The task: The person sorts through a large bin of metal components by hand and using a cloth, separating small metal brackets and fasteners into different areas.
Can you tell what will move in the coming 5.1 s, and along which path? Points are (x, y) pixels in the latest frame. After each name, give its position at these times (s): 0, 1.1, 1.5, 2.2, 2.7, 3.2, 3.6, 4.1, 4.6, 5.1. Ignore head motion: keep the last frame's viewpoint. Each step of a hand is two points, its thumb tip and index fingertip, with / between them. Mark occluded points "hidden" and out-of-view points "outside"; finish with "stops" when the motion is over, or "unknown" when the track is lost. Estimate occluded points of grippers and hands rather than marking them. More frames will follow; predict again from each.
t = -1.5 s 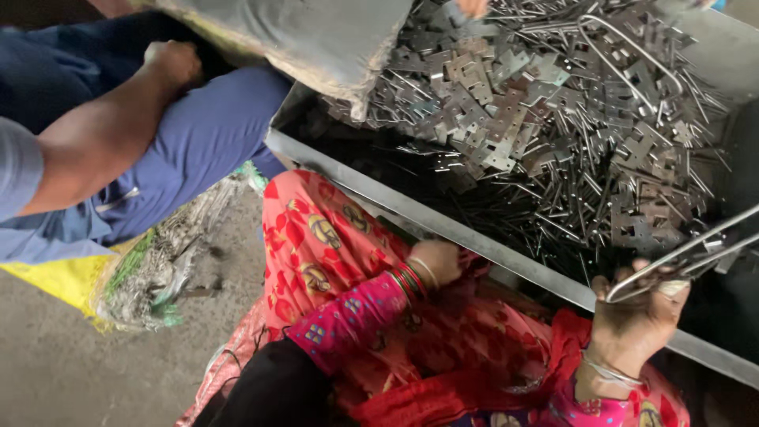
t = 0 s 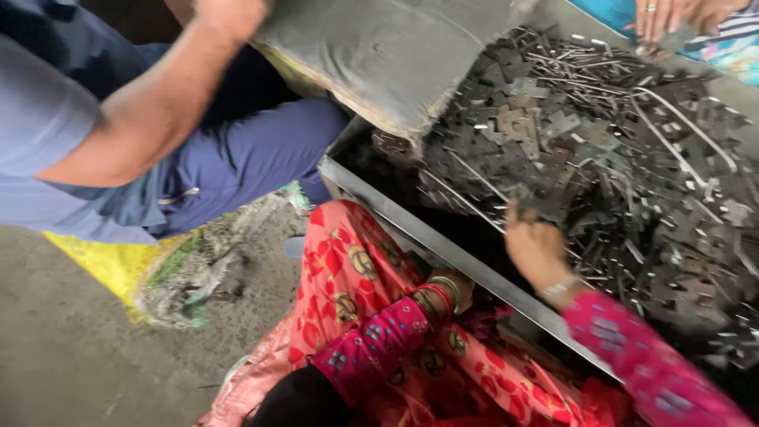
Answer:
U-shaped wire rake: (480, 202) (424, 167) (491, 222) (414, 158) (528, 242) (538, 256) (603, 275) (674, 307) (680, 305) (622, 269)
left hand: (468, 295)/(470, 281) (485, 297)/(482, 294) (482, 300)/(484, 285) (486, 293)/(486, 292) (476, 307)/(475, 291) (500, 342)/(479, 306) (491, 242)/(479, 206) (450, 184)/(449, 162) (522, 184)/(519, 175) (626, 307)/(627, 315)
right hand: (525, 233)/(521, 200) (449, 184)/(453, 152) (552, 265)/(536, 225) (458, 179)/(456, 150) (587, 293)/(576, 254) (584, 322)/(592, 281) (619, 350)/(634, 321) (627, 350)/(634, 337) (634, 347)/(624, 333) (610, 326)/(569, 322)

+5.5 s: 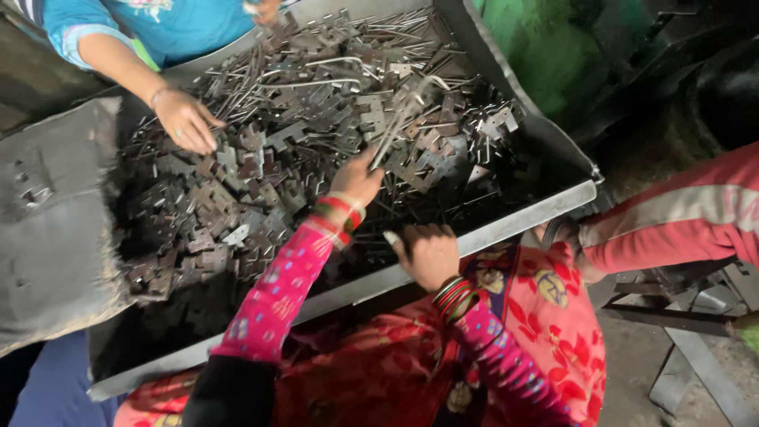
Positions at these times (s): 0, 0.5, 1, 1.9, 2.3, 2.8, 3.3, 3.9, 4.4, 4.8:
U-shaped wire rake: (391, 130) (447, 115) (349, 160) (393, 187) (328, 187) (305, 227) (311, 232) (222, 226) (197, 269) (197, 269)
left hand: (377, 171)/(376, 149) (426, 147)/(422, 121) (307, 184)/(325, 152) (361, 198)/(381, 170) (292, 223)/(308, 183) (290, 268)/(286, 228) (297, 272)/(296, 229) (247, 265)/(220, 256) (273, 243)/(262, 233) (284, 243)/(271, 233)
right hand: (391, 238)/(411, 239) (395, 242)/(407, 236) (393, 231)/(408, 231) (392, 233)/(404, 232) (394, 231)/(405, 233) (401, 230)/(412, 229) (401, 230)/(413, 230) (389, 241)/(389, 221) (387, 231)/(390, 218) (370, 245)/(359, 237)

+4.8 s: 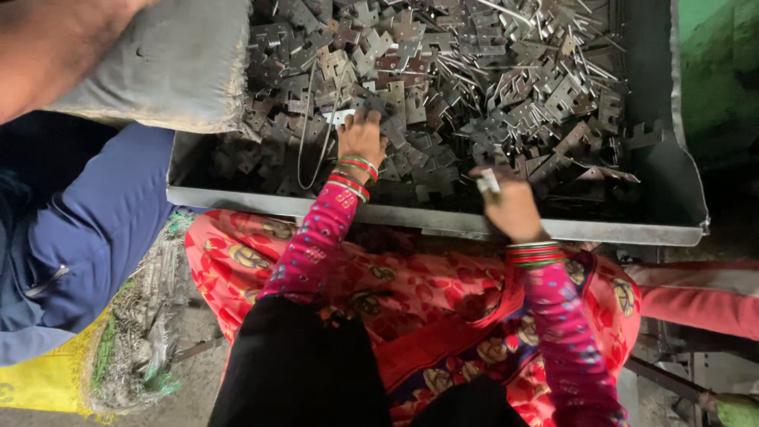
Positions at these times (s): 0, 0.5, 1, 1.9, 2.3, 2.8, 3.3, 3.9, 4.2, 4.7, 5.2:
shiny notched hinge leaf: hidden (374, 128) (425, 154) hidden hidden hidden hidden hidden hidden hidden hidden
brownish hinge leaf with pin: (496, 178) (541, 172) (440, 168) (607, 137) (472, 187) (535, 191) (477, 156) (523, 130) (614, 179) hidden hidden
grey notched hinge leaf: hidden hidden hidden (383, 111) (396, 127) (344, 109) (291, 51) hidden hidden hidden hidden
shiny notched hinge leaf: hidden hidden hidden hidden hidden hidden hidden hidden hidden (370, 132) (406, 140)
left hand: (383, 138)/(377, 122) (370, 129)/(370, 130) (415, 164)/(416, 149) (376, 143)/(391, 131) (404, 147)/(397, 133) (344, 96)/(350, 103) (283, 100)/(280, 80) (329, 86)/(339, 78) (363, 136)/(368, 125) (362, 139)/(360, 120) (413, 148)/(410, 134)
right hand: (482, 183)/(475, 170) (537, 166)/(543, 161) (452, 165)/(450, 153) (645, 138)/(622, 129) (468, 190)/(482, 186) (542, 168)/(535, 163) (458, 167)/(469, 146) (514, 133)/(521, 129) (656, 164)/(613, 153) (474, 185)/(471, 173) (499, 161)/(484, 160)

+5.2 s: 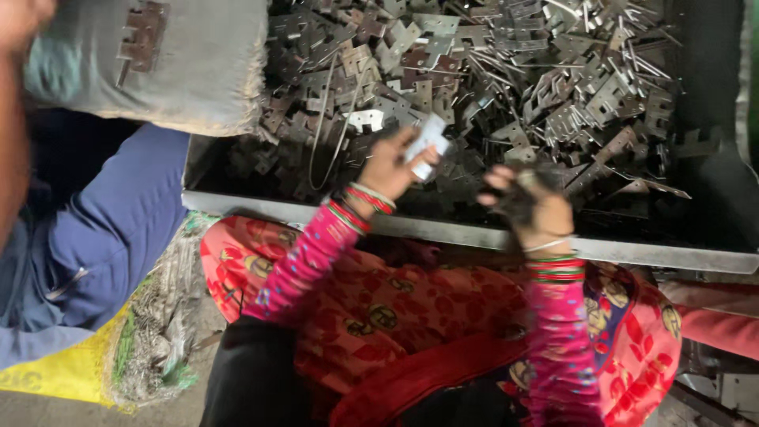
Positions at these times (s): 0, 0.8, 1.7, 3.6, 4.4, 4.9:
shiny notched hinge leaf: (427, 145) hidden (188, 53) stops
steel hinge leaf: hidden hidden (426, 172) hidden (437, 155) (452, 157)
left hand: (434, 154)/(431, 137) (258, 49)/(231, 30) (436, 165)/(416, 151) unknown
right hand: (530, 167)/(512, 165) (513, 192)/(533, 179) (498, 176)/(504, 161) (587, 189)/(586, 175) (515, 162)/(521, 149) (503, 168)/(493, 172)

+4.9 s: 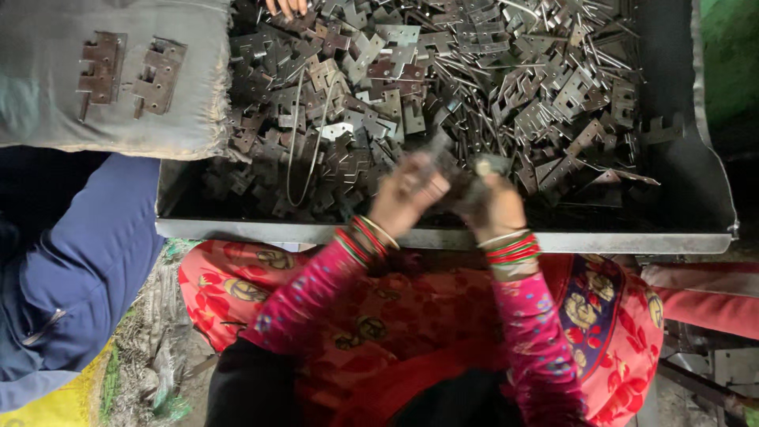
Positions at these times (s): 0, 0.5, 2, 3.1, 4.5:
dark hinge leaf with pin: hidden hidden hidden (456, 180) (569, 186)
left hand: (429, 182)/(424, 154) (407, 181)/(412, 157) (383, 175)/(377, 157) (424, 188)/(415, 157) (405, 184)/(410, 171)
right hand: (483, 169)/(474, 173) (528, 177)/(541, 172) (501, 185)/(512, 176) (456, 173)/(460, 159) (622, 171)/(591, 170)

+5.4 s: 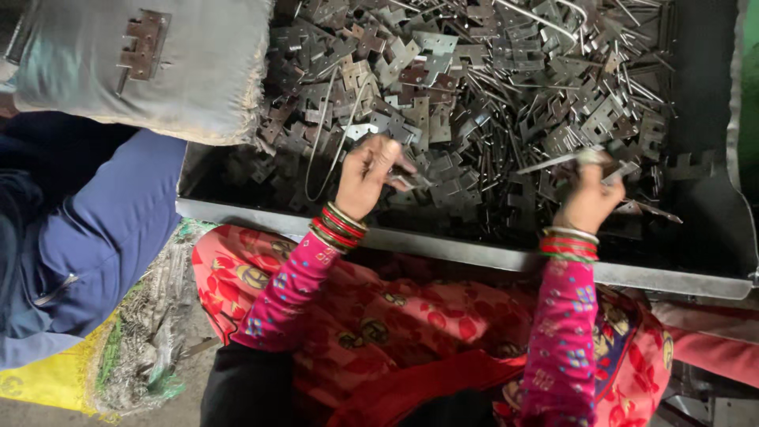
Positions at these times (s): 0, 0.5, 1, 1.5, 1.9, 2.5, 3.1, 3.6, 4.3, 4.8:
dark hinge leaf with pin: (575, 163) (458, 192) (325, 115) (194, 39) (194, 39) hidden hidden hidden hidden hidden
steel hinge leaf: hidden hidden hidden hidden hidden (411, 187) (396, 137) (380, 123) (186, 52) (186, 52)
dull steel hinge leaf: hidden hidden hidden (541, 206) (592, 191) (552, 143) (583, 193) (519, 157) (574, 143) (588, 197)
left hand: (398, 150)/(398, 151) (455, 207)/(448, 174) (236, 56)/(214, 13) (385, 142)/(382, 126) (431, 176)/(436, 170) (415, 182)/(411, 164) (389, 162)/(390, 132) (365, 148)/(367, 124) (385, 144)/(372, 143) (421, 194)/(418, 181)
right hand: (577, 155)/(583, 153) (471, 187)/(469, 169) (521, 233)/(529, 206) (532, 211)/(533, 195) (624, 192)/(602, 185) (541, 155)/(543, 143) (602, 163)/(594, 161) (498, 171)/(512, 163) (598, 150)/(606, 145) (611, 179)/(576, 180)

